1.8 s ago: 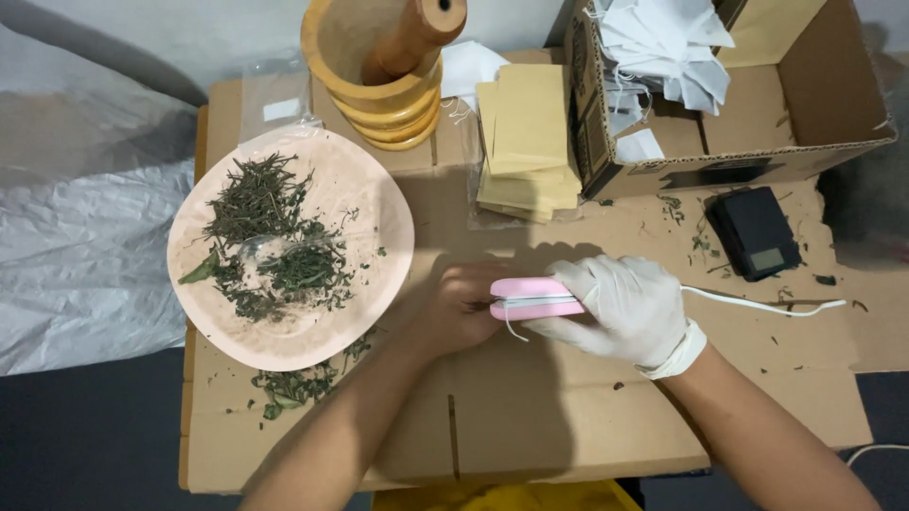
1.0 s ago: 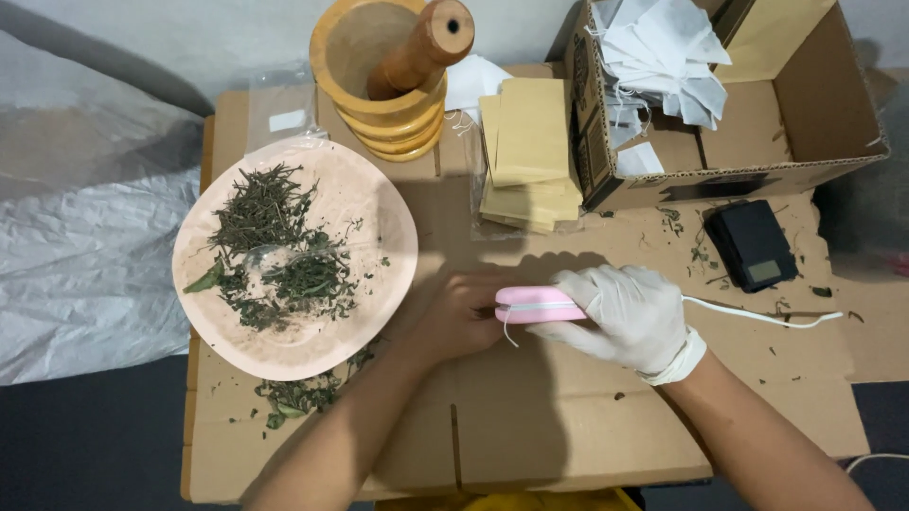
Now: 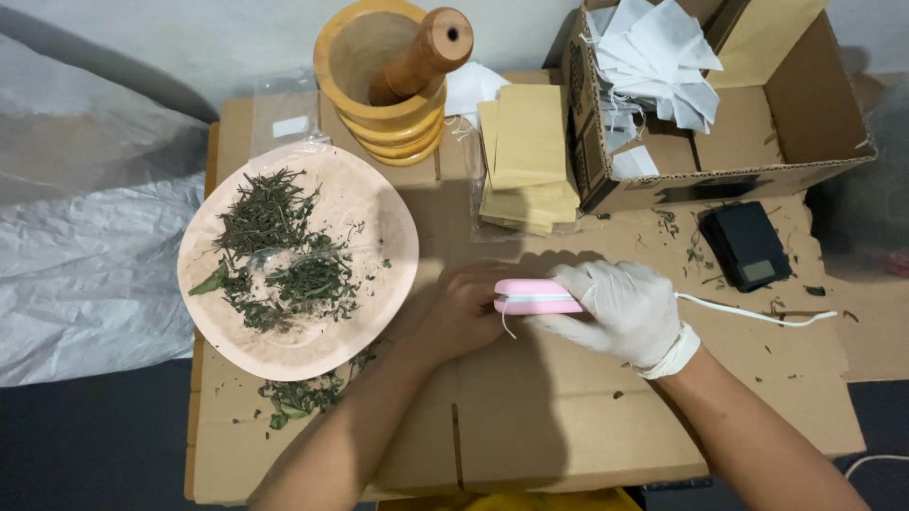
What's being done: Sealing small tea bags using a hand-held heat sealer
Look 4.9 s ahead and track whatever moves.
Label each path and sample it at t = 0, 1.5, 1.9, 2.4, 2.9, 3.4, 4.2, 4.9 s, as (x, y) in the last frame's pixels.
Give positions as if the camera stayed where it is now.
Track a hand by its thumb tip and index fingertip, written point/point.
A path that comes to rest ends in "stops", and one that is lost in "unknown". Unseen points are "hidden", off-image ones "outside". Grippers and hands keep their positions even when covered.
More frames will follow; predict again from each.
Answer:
left hand: (540, 306)/(539, 294) (532, 306)/(523, 301) (538, 312)/(523, 304) (533, 310)/(522, 305) (536, 311)/(532, 303) (535, 311)/(528, 306) stops

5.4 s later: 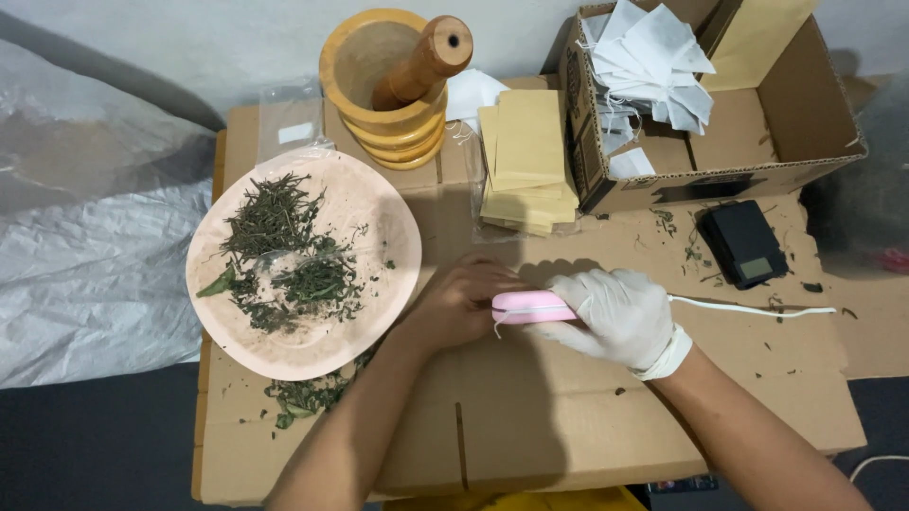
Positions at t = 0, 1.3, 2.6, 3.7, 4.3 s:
pink hand-held heat sealer: (545, 307) (567, 283) stops
filled white tea bag with string: (524, 309) (480, 253) (522, 330) stops
small kraft paper envelope: (530, 138) (530, 138) (506, 150) (507, 267) (512, 256)
left hand: (522, 308)/(530, 292) (492, 258)/(496, 248) (478, 243)/(459, 207) (500, 270)/(501, 258) (514, 284)/(518, 278)
right hand: (536, 318)/(552, 291) (549, 310)/(566, 249) (513, 185)/(523, 178) (526, 273)/(521, 261) (530, 261)/(539, 259)

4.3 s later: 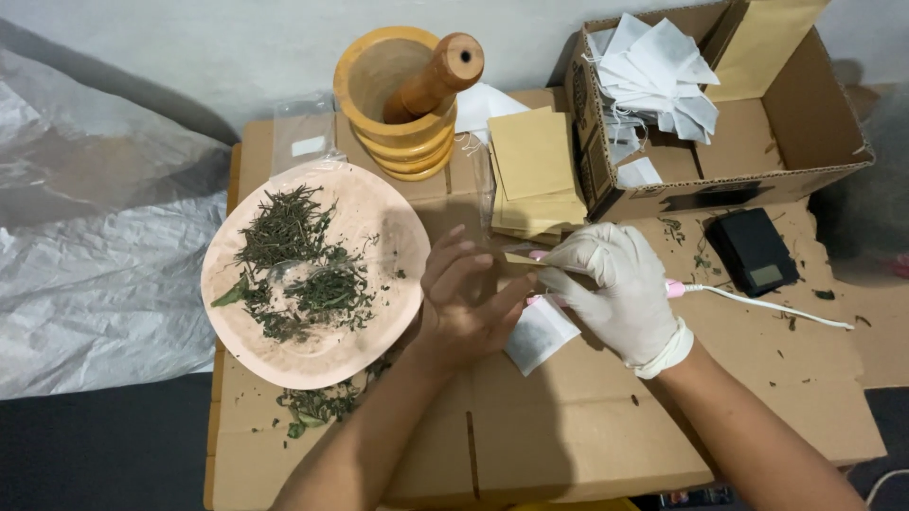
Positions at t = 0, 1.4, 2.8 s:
small kraft paper envelope: (525, 263) (526, 276) (529, 281)
left hand: (527, 291)/(531, 285) (533, 289)/(523, 288) (521, 287)/(529, 246)
right hand: (542, 268)/(551, 266) (534, 288)/(541, 285) (545, 281)/(548, 270)

